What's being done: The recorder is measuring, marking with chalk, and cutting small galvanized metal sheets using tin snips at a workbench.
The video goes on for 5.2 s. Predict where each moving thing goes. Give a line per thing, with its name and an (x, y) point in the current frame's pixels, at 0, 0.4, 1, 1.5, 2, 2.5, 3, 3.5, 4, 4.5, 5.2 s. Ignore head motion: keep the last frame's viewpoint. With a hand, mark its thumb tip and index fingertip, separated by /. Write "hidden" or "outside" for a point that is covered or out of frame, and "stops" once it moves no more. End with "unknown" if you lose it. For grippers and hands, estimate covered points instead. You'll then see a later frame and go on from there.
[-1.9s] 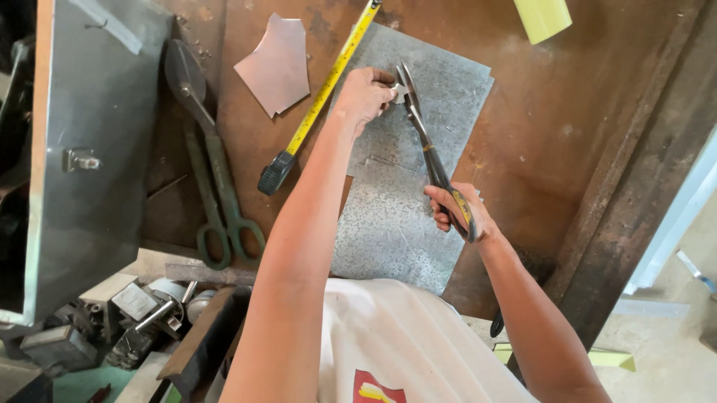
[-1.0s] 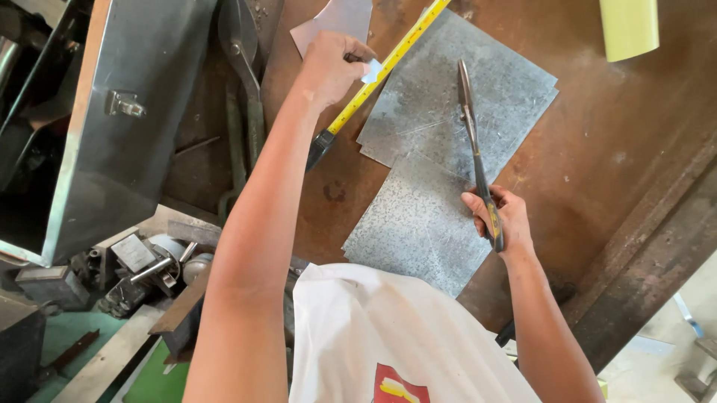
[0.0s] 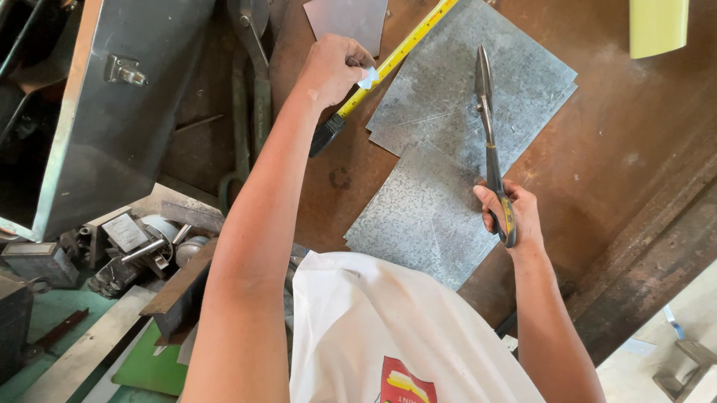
small galvanized metal piece: (369, 78) (369, 77) (370, 77) (370, 77) (370, 77) (370, 75) (470, 79) (472, 87) stops
left hand: (365, 73)/(370, 62) (365, 72)/(372, 61) (367, 71)/(370, 61) (368, 72)/(371, 62) (368, 72)/(371, 62) (369, 70)/(371, 60) (467, 72)/(471, 69) (467, 79)/(470, 76) stops
right hand: (476, 189)/(479, 187) (477, 189)/(480, 187) (478, 189)/(481, 187) (477, 190)/(480, 186) (477, 189)/(479, 187) (477, 189)/(481, 188) (496, 192)/(467, 191) (499, 193)/(469, 191) (498, 193)/(469, 191) (498, 195)/(468, 191) (474, 199)/(467, 197)

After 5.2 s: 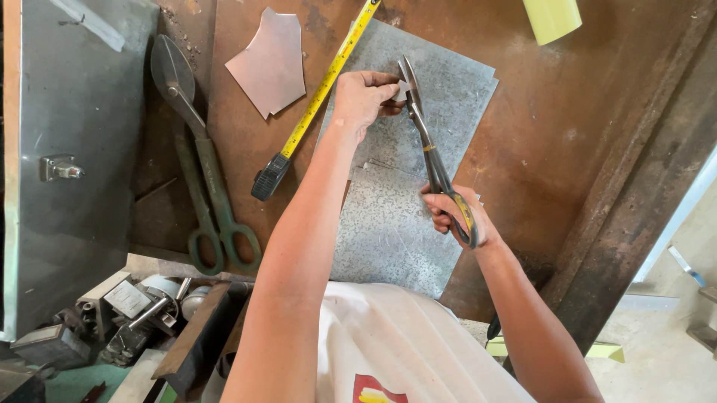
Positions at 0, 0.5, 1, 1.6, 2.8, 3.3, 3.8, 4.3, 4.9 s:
small galvanized metal piece: (402, 91) (401, 91) (399, 92) (402, 95) (295, 114) stops
left hand: (395, 85)/(399, 83) (394, 86)/(397, 84) (393, 86)/(396, 83) (395, 88)/(398, 87) (287, 110)/(291, 101) (290, 103)/(293, 96) stops

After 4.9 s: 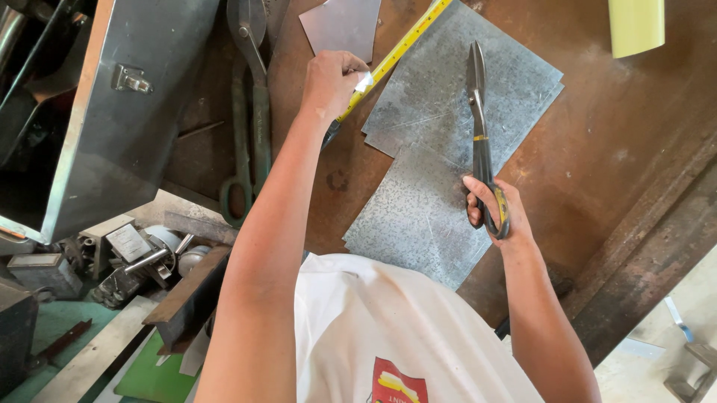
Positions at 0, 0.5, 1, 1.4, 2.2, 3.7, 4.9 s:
tin snips with black and yellow handles: (481, 138) (481, 139) (471, 148) (471, 150) (467, 151) (468, 144) (571, 182)
small galvanized metal piece: (364, 82) (364, 82) (458, 81) (460, 84) (456, 88) (455, 87) (474, 121)
left hand: (360, 74)/(364, 69) (361, 74)/(365, 68) (453, 81)/(451, 77) (455, 86)/(454, 85) (452, 89)/(451, 88) (451, 89)/(451, 88) (478, 90)/(475, 96)
right hand: (469, 179)/(474, 194) (470, 179)/(473, 193) (474, 186)/(449, 190) (472, 187)/(449, 191) (458, 188)/(449, 197) (455, 180)/(453, 192) (518, 216)/(585, 219)

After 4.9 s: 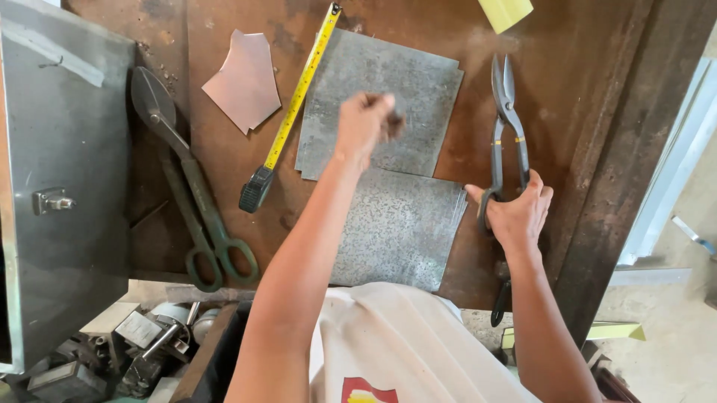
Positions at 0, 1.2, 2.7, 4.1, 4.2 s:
small galvanized metal piece: (392, 118) (389, 135) (392, 116) (378, 109) (382, 109)
left hand: (384, 89)/(385, 93) (381, 131)/(386, 128) (359, 195)/(343, 177) stops
right hand: (469, 190)/(534, 172) (395, 136)/(399, 127) (388, 123)/(393, 111) (380, 118)/(376, 105) (381, 118)/(383, 102)

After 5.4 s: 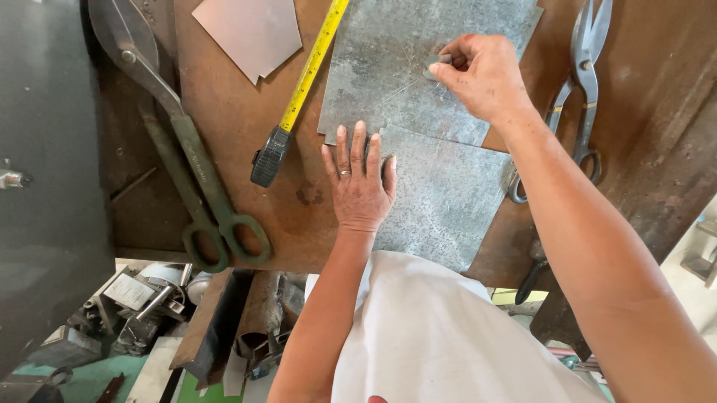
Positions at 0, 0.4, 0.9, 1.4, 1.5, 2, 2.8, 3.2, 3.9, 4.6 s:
small galvanized metal piece: (438, 65) (439, 65) (441, 64) (463, 95) (457, 93) (404, 95) (340, 55) (343, 39) (328, 36) (325, 47)
left hand: (391, 158)/(375, 135) (391, 158)/(375, 135) (392, 158)/(376, 135) (394, 161)/(378, 137) (394, 161)/(378, 138) (388, 145)/(382, 142) (391, 137)/(383, 133) stops
right hand: (435, 69)/(443, 60) (435, 70)/(444, 59) (438, 67)/(445, 60) (464, 94)/(466, 89) (461, 92)/(463, 86) (406, 94)/(399, 94) (339, 51)/(336, 39) (339, 32)/(342, 24) (327, 19)/(329, 22) (323, 31)/(326, 33)

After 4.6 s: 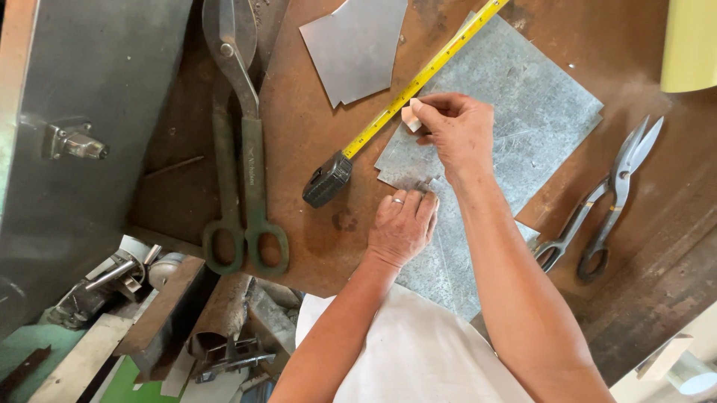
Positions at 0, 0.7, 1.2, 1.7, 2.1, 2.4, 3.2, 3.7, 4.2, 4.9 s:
tin snips with black and yellow handles: (605, 201) (605, 201) (605, 201) (605, 201) (605, 201) (605, 201) (581, 231) (601, 242) (481, 226) (486, 215)
small galvanized metal piece: (411, 115) (411, 115) (411, 115) (418, 110) (424, 108) (452, 141) (501, 176) (500, 159) (487, 138) (482, 144)
left hand: (433, 207)/(430, 197) (434, 208)/(432, 198) (435, 207)/(431, 199) (435, 206)/(431, 199) (438, 208)/(433, 200) (435, 183)/(432, 189) (497, 184)/(495, 161) (497, 159)/(498, 147) (487, 136)/(479, 121) (480, 142)/(477, 130)
right hand: (417, 103)/(416, 103) (417, 103)/(415, 103) (417, 103)/(416, 104) (425, 96)/(422, 99) (432, 98)/(429, 97) (468, 131)/(466, 126) (544, 284)/(598, 277) (589, 291)/(572, 279) (493, 282)/(462, 258) (507, 273)/(464, 248)

